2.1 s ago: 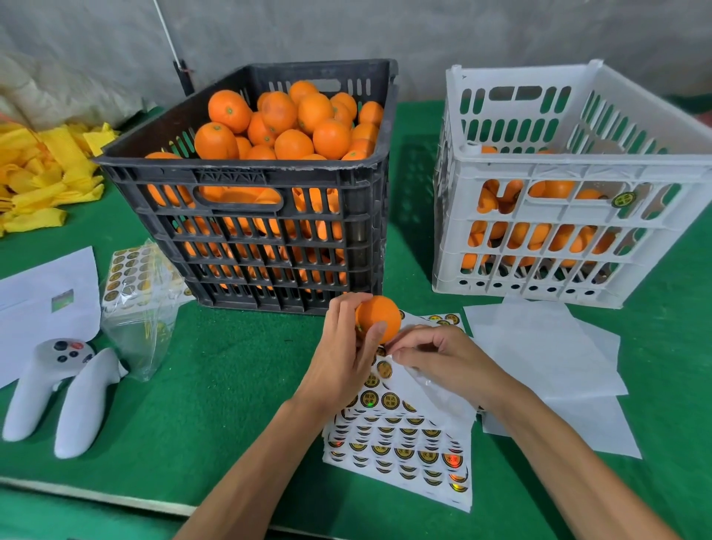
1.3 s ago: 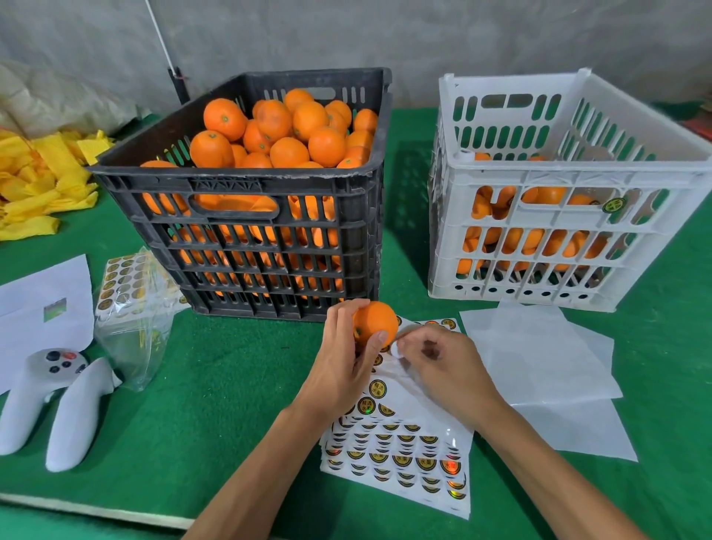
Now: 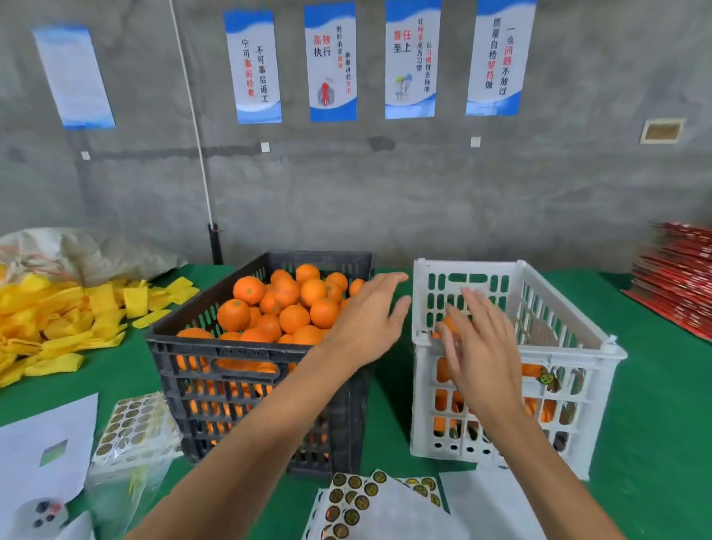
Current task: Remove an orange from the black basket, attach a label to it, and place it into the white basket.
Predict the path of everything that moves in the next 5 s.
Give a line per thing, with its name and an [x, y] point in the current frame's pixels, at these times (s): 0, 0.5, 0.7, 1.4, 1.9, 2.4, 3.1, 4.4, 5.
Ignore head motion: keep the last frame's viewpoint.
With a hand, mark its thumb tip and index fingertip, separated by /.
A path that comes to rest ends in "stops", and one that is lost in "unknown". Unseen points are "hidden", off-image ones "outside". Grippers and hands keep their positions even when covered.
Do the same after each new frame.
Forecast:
orange: hidden [309, 337] [310, 334] [363, 452] [329, 485] [329, 481] [337, 484] [396, 399] [444, 316]
left hand: [406, 297]/[404, 273] [310, 350]/[308, 319] [308, 349]/[315, 322] [374, 491]/[357, 416] [340, 494]/[331, 467] [336, 489]/[334, 466] [344, 488]/[343, 478] [411, 406]/[401, 384] [358, 284]/[348, 272]
right hand: [449, 329]/[454, 310] [419, 346]/[441, 343] [422, 344]/[442, 347] [379, 489]/[385, 425] outside/[360, 529] outside/[355, 511] outside/[359, 539] [395, 438]/[429, 381] [407, 336]/[425, 310]

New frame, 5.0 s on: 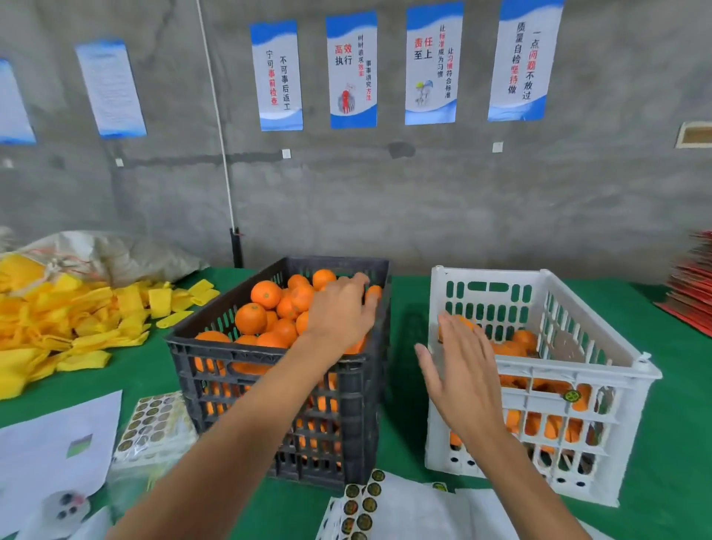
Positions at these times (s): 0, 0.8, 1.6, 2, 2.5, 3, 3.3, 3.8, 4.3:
orange: [212, 342] [279, 304] [316, 505] [332, 527] [332, 531] [332, 539] outside stops
left hand: [373, 292]/[364, 279] [302, 308]/[293, 290] [325, 483]/[330, 475] [347, 507]/[349, 493] [347, 509]/[349, 495] [347, 519]/[350, 504] [357, 527]/[361, 511] stops
right hand: [422, 346]/[442, 320] [327, 342]/[335, 314] outside/[354, 505] outside/[364, 510] [363, 539]/[368, 514] [367, 538]/[371, 519] [371, 537]/[371, 506] outside/[371, 510] outside/[369, 516]

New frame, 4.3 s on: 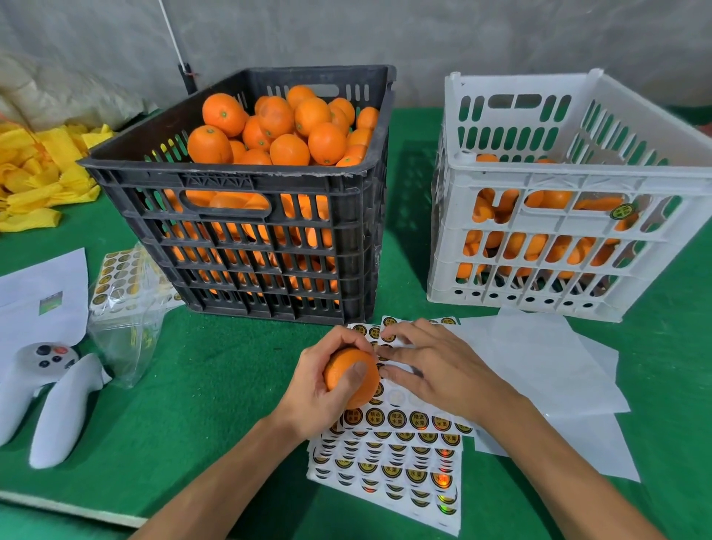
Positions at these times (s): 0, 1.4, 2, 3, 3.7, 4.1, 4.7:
orange: [352, 376] [345, 358] [338, 354] hidden hidden hidden hidden
orange: hidden hidden hidden hidden [220, 105] [379, 186] [350, 331]
left hand: [362, 355]/[367, 343] [339, 322]/[356, 331] [334, 313]/[356, 327] [301, 180]/[278, 163] [269, 158]/[232, 107] [393, 220]/[371, 140] [372, 351]/[350, 301]
right hand: [382, 370]/[373, 345] [345, 384]/[352, 344] [339, 384]/[341, 335] [461, 147]/[464, 147] [463, 152]/[468, 144] [379, 217]/[414, 145] [380, 394]/[377, 341]

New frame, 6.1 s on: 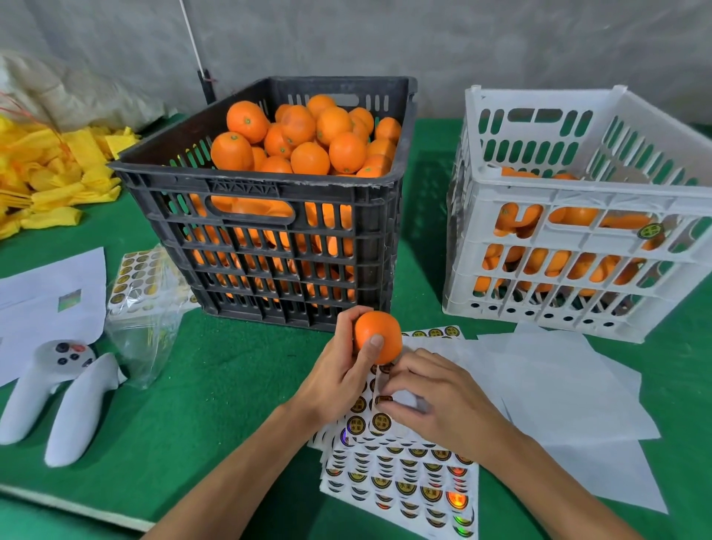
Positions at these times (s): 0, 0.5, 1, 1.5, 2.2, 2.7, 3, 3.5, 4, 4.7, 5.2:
orange: [377, 336] [380, 338] [375, 336] [496, 212] [607, 180] [607, 180] [607, 180] hidden hidden hidden hidden
orange: [347, 153] [347, 153] [347, 153] [347, 153] [347, 153] [361, 100] [398, 160] [367, 329] [354, 326] [348, 326] [370, 335]
round sticker label: [384, 399] [400, 336] [395, 329] [553, 183] hidden hidden hidden hidden hidden hidden hidden
round sticker label: hidden hidden hidden hidden hidden hidden hidden hidden hidden [380, 356] [405, 320]
left hand: [377, 334]/[372, 311] [377, 336]/[374, 312] [378, 331]/[375, 308] [530, 175]/[518, 157] [340, 161]/[343, 128] [371, 124]/[353, 84] [412, 199]/[390, 116] [384, 348]/[363, 298] [354, 326]/[345, 297] [346, 322]/[341, 299] [372, 338]/[368, 309]
right hand: [378, 401]/[383, 393] [414, 341]/[403, 333] [389, 367]/[395, 319] [495, 229]/[570, 165] [505, 151]/[502, 196] [506, 150]/[502, 196] [424, 198]/[432, 153] [398, 347]/[386, 338] [378, 369]/[374, 353] [384, 362]/[379, 368] [411, 321]/[404, 323]

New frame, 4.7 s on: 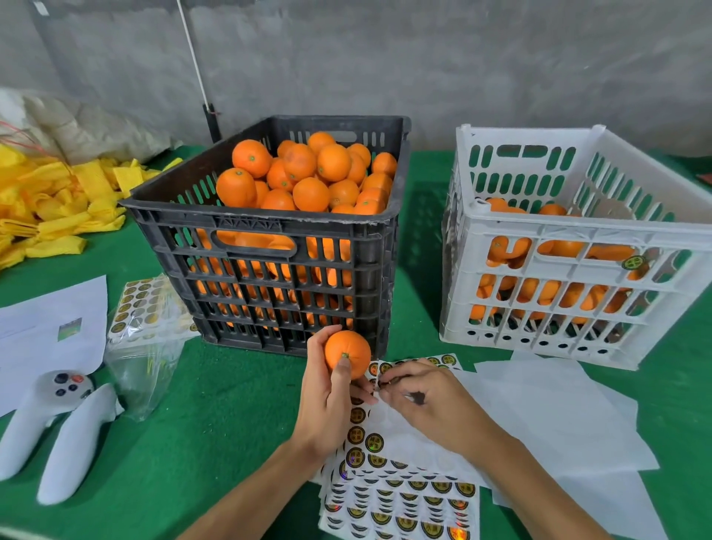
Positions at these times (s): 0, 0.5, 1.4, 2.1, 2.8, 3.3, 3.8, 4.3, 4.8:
orange: [347, 355] [369, 365] [534, 178] hidden hidden hidden hidden hidden hidden
orange: [310, 195] [310, 195] [310, 195] [314, 194] [406, 166] [374, 373] [372, 394] stops
round sticker label: [378, 385] [402, 349] hidden hidden hidden hidden hidden hidden hidden
round sticker label: hidden hidden hidden hidden hidden hidden hidden [392, 379] [407, 359]
left hand: [345, 352]/[339, 328] [371, 367]/[366, 338] [538, 187]/[520, 133] [320, 200]/[318, 173] [429, 188]/[407, 131] [397, 382]/[381, 351] [377, 378]/[379, 376] [363, 365]/[368, 381] [368, 365]/[375, 384]
right hand: [382, 391]/[378, 398] [408, 350]/[401, 352] [515, 214]/[577, 157] [482, 208]/[489, 212] [411, 230]/[447, 157] [370, 400]/[379, 336] [389, 398]/[397, 379] [392, 389]/[387, 379] [418, 359]/[407, 364]

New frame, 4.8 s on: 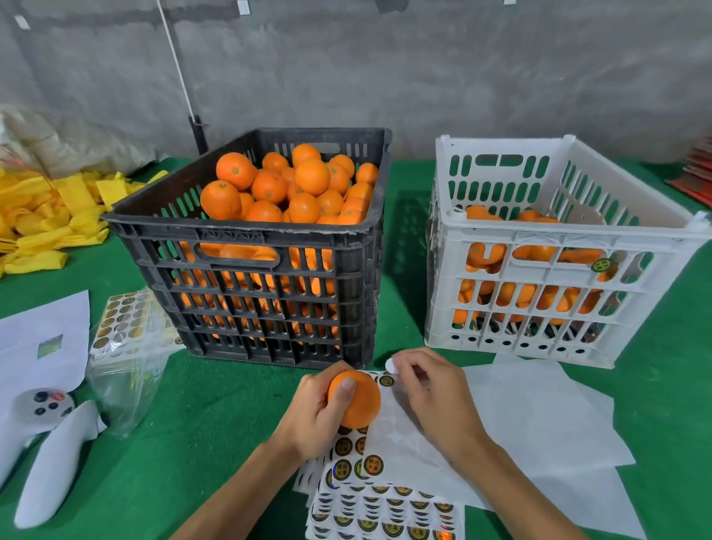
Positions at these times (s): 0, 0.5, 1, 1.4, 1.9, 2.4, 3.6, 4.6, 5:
orange: [354, 399] [350, 380] [478, 204] [541, 203] stops
orange: [220, 200] [220, 200] [220, 200] [220, 200] [230, 185] [240, 167] [355, 396] [360, 400] [354, 382]
round sticker label: hidden hidden hidden hidden hidden hidden [383, 377] [381, 376] [382, 355]
left hand: [352, 371]/[361, 390] [344, 346]/[364, 364] [463, 205]/[475, 202] [339, 172]/[336, 169] [231, 211]/[213, 160] [268, 207]/[220, 152] [367, 394]/[365, 376] [371, 398]/[369, 383] [360, 379]/[365, 365]
right hand: [402, 364]/[392, 370] [351, 410]/[361, 359] [463, 226]/[516, 169] [389, 191]/[382, 177] [367, 201]/[354, 232] [365, 204]/[353, 231] [375, 388]/[378, 374] [378, 378]/[377, 376] [389, 350]/[385, 356]

